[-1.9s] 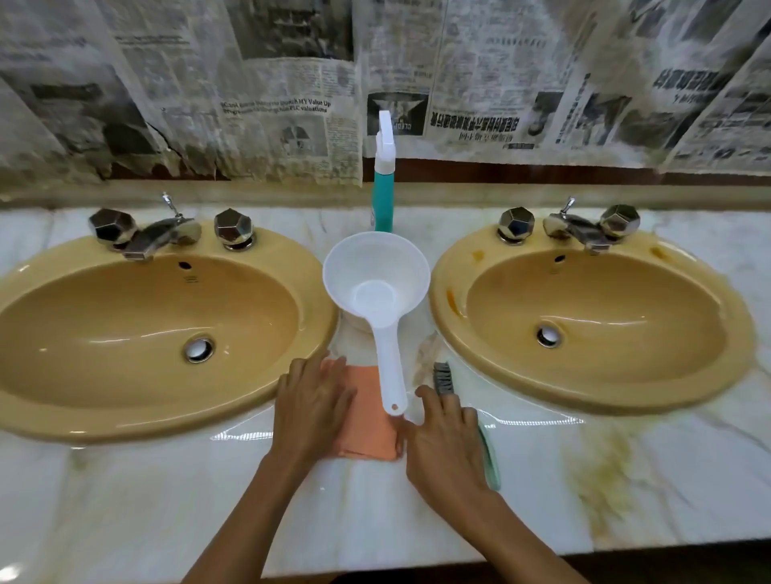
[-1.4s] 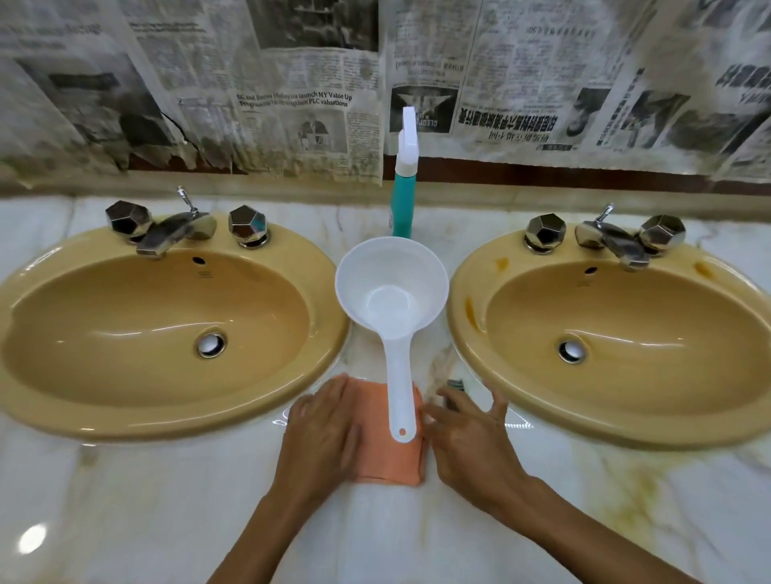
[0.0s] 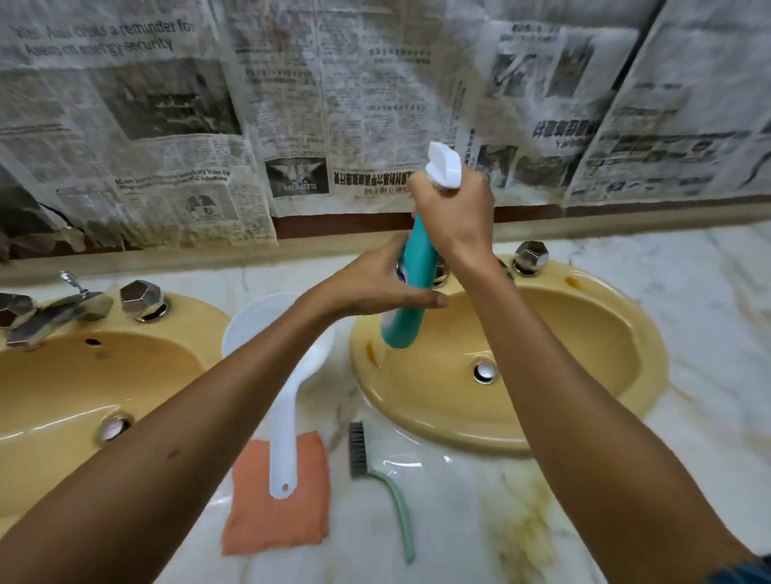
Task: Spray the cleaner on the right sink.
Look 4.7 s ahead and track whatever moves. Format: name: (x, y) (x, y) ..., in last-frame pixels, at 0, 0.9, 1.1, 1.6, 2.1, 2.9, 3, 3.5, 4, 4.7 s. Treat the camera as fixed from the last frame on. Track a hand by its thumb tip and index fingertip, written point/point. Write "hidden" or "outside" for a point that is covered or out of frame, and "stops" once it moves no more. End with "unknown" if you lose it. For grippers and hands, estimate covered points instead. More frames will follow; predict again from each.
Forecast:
teal spray bottle with white trigger: (419, 255) (593, 461) (583, 472) (529, 470) (497, 517) outside outside outside outside outside
left hand: (448, 297)/(429, 244) (633, 466)/(582, 436) (626, 472)/(574, 439) (568, 483)/(525, 455) (534, 526)/(488, 494) outside outside outside outside outside
right hand: (415, 179)/(418, 198) (556, 383)/(588, 398) (546, 390)/(567, 408) (495, 389)/(498, 400) (462, 433)/(469, 448) outside outside outside outside outside

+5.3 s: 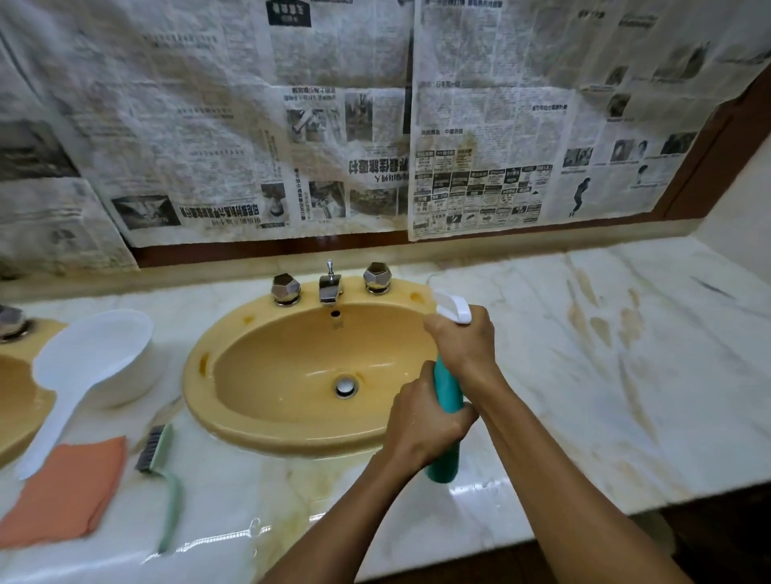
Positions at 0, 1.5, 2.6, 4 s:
teal spray bottle with white trigger: (447, 388) (384, 583) (217, 287) (169, 267)
left hand: (483, 399)/(454, 380) outside/(394, 568) (238, 303)/(230, 281) (123, 292)/(105, 261)
right hand: (430, 318)/(434, 330) (350, 503)/(357, 509) (181, 235)/(197, 244) (133, 263)/(172, 252)

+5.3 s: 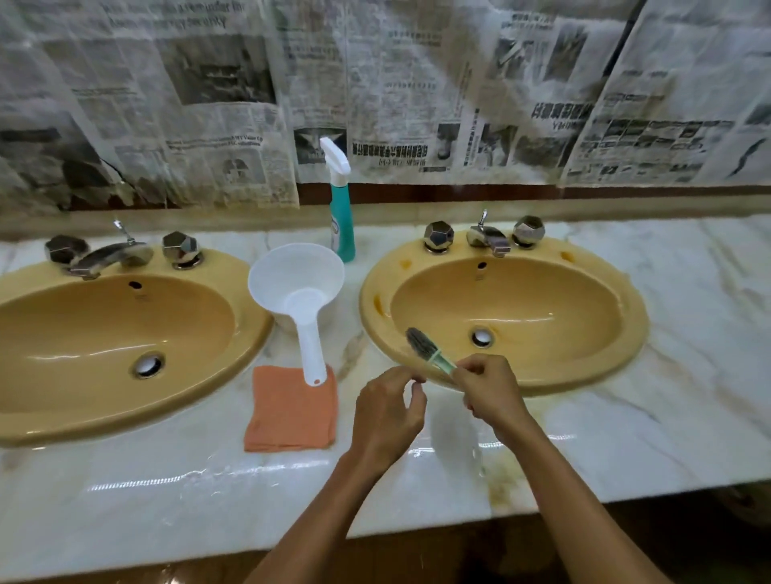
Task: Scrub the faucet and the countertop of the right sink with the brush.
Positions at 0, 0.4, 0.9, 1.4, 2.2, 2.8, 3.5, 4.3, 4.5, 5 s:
light green scrub brush: (441, 361) (528, 260) (465, 215) (450, 208) (454, 219) (442, 211) (434, 205) (446, 213) (457, 212) (460, 222)
left hand: (415, 384)/(424, 380) (465, 282)/(462, 273) (445, 234)/(425, 219) (443, 234)/(429, 225) (442, 235)/(430, 224) (439, 238)/(438, 227) (436, 234)/(427, 228) (437, 233)/(431, 231) (437, 232)/(429, 228) (435, 234)/(431, 235)
right hand: (459, 374)/(451, 380) (539, 256)/(557, 279) (470, 210)/(468, 216) (452, 206)/(455, 217) (457, 218)/(463, 232) (443, 209)/(449, 220) (434, 195)/(439, 198) (456, 206)/(458, 216) (466, 201)/(471, 213) (472, 215)/(477, 219)

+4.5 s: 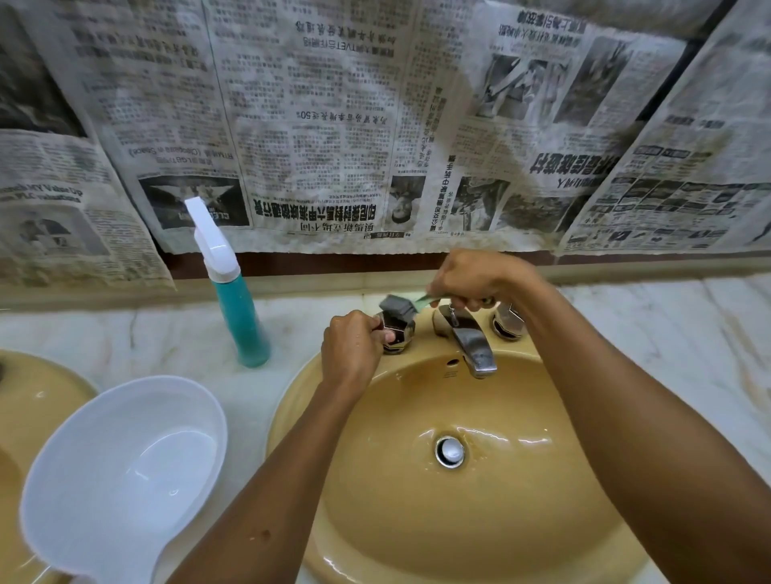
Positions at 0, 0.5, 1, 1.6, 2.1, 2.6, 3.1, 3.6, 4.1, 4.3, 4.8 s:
light green scrub brush: (419, 303) (423, 316) (435, 330) (424, 324) (410, 358) (398, 352) (402, 364) (353, 317) (386, 376) (345, 326) (348, 330)
left hand: (389, 327)/(380, 317) (387, 328)/(381, 325) (386, 326)/(379, 322) (385, 327)/(381, 327) (387, 329)/(383, 327) (329, 340)/(306, 325) (332, 340)/(316, 339) (331, 339)/(316, 344) (329, 339)/(313, 339) (329, 339)/(315, 338) (329, 337)/(308, 321)
right hand: (433, 290)/(440, 306) (440, 306)/(449, 318) (451, 315)/(456, 337) (433, 330)/(432, 345) (413, 369)/(402, 395) (404, 383)/(402, 358) (428, 367)/(418, 353) (368, 291)/(367, 295) (401, 399)/(396, 394) (359, 355)/(356, 349) (358, 359)/(358, 347)

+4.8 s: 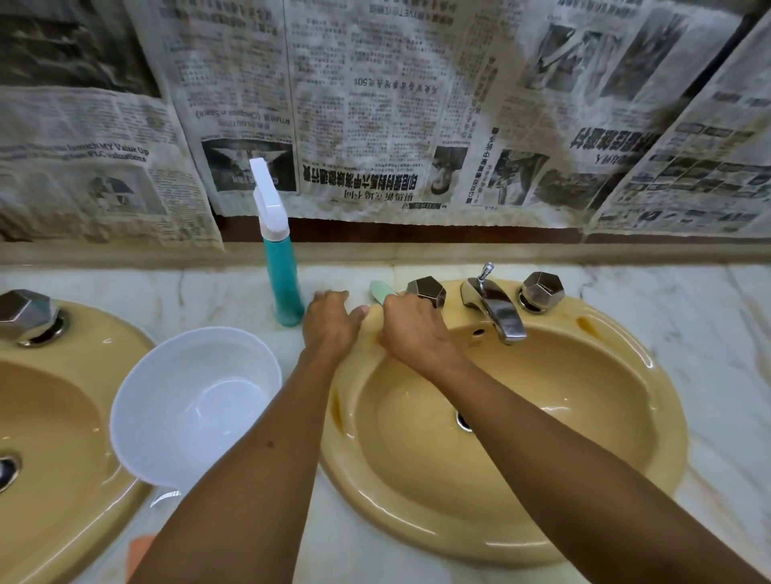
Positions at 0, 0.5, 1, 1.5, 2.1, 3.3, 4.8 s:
light green scrub brush: (384, 295) (445, 355) (455, 298) (445, 274) (458, 273) (464, 289) (511, 338)
left hand: (363, 303)/(342, 287) (365, 303)/(348, 294) (397, 311)/(379, 301) (414, 350)/(380, 311) (414, 351)/(382, 304) (420, 348)/(384, 313) (413, 346)/(380, 312)
right hand: (394, 322)/(392, 312) (447, 369)/(444, 354) (450, 310)/(452, 309) (458, 279)/(456, 277) (461, 257)/(471, 264) (478, 272)/(473, 276) (513, 350)/(508, 346)

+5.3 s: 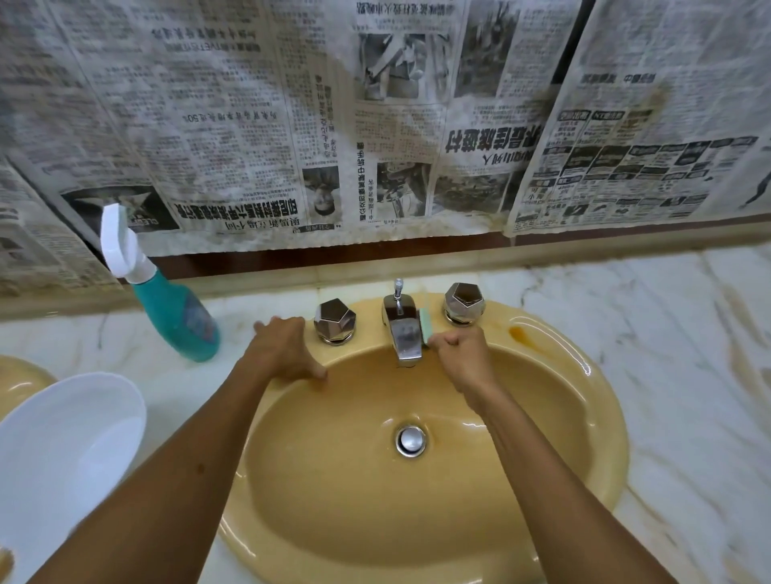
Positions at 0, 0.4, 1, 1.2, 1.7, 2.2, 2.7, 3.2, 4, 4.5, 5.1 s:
light green scrub brush: (426, 332) (428, 342) (440, 260) (440, 278) (413, 288) (322, 290) (316, 361) (292, 341) (254, 345) (303, 348) (334, 374)
left hand: (332, 373)/(302, 340) (331, 377)/(303, 331) (332, 373)/(303, 316) (331, 375)/(302, 317) (330, 375)/(304, 323) (329, 369)/(301, 316) (279, 420)/(234, 363) (232, 418)/(210, 383) (207, 424)/(216, 402) (210, 428)/(218, 400) (212, 431)/(217, 402)
right hand: (430, 342)/(439, 359) (434, 354)/(437, 376) (444, 261)/(441, 265) (446, 267)/(451, 270) (424, 281)/(439, 285) (333, 279)/(329, 274) (335, 374)/(321, 356) (302, 361)/(298, 357) (274, 345)/(274, 355) (313, 351)/(316, 371) (332, 380)/(351, 392)

